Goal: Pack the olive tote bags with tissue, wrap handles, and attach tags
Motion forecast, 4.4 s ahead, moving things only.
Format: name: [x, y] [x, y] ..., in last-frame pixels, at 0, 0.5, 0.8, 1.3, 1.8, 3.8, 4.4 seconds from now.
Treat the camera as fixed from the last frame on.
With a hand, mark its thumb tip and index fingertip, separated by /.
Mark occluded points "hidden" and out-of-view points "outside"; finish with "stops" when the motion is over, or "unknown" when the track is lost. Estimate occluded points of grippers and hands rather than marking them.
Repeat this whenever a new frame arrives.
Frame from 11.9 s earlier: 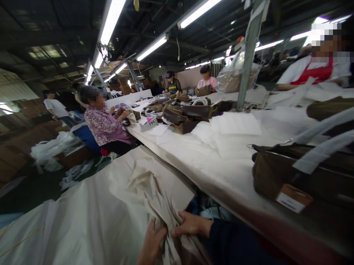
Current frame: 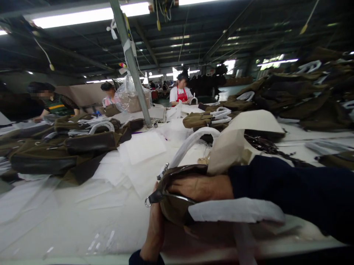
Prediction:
beige stuffing paper: [235, 144] [243, 150] [249, 153] [256, 159] [268, 147] [199, 170] [215, 172]
olive tote bag with wrapped handles: [205, 206] [196, 197] [202, 198] [214, 201] [218, 186] [218, 194] [217, 194]
left hand: [159, 194]/[161, 184] [154, 192]/[156, 183] [157, 177]/[161, 170] [237, 172]/[225, 161] [258, 186]/[275, 166] [211, 173]/[208, 149] [208, 184]/[224, 161]

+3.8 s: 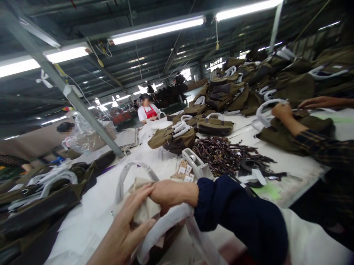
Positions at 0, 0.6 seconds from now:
beige stuffing paper: [145, 210] [163, 203]
olive tote bag with wrapped handles: [155, 236] [163, 229]
left hand: [148, 213]/[147, 186] [159, 218]/[166, 190]
right hand: [159, 217]/[153, 208] [181, 189]/[181, 189]

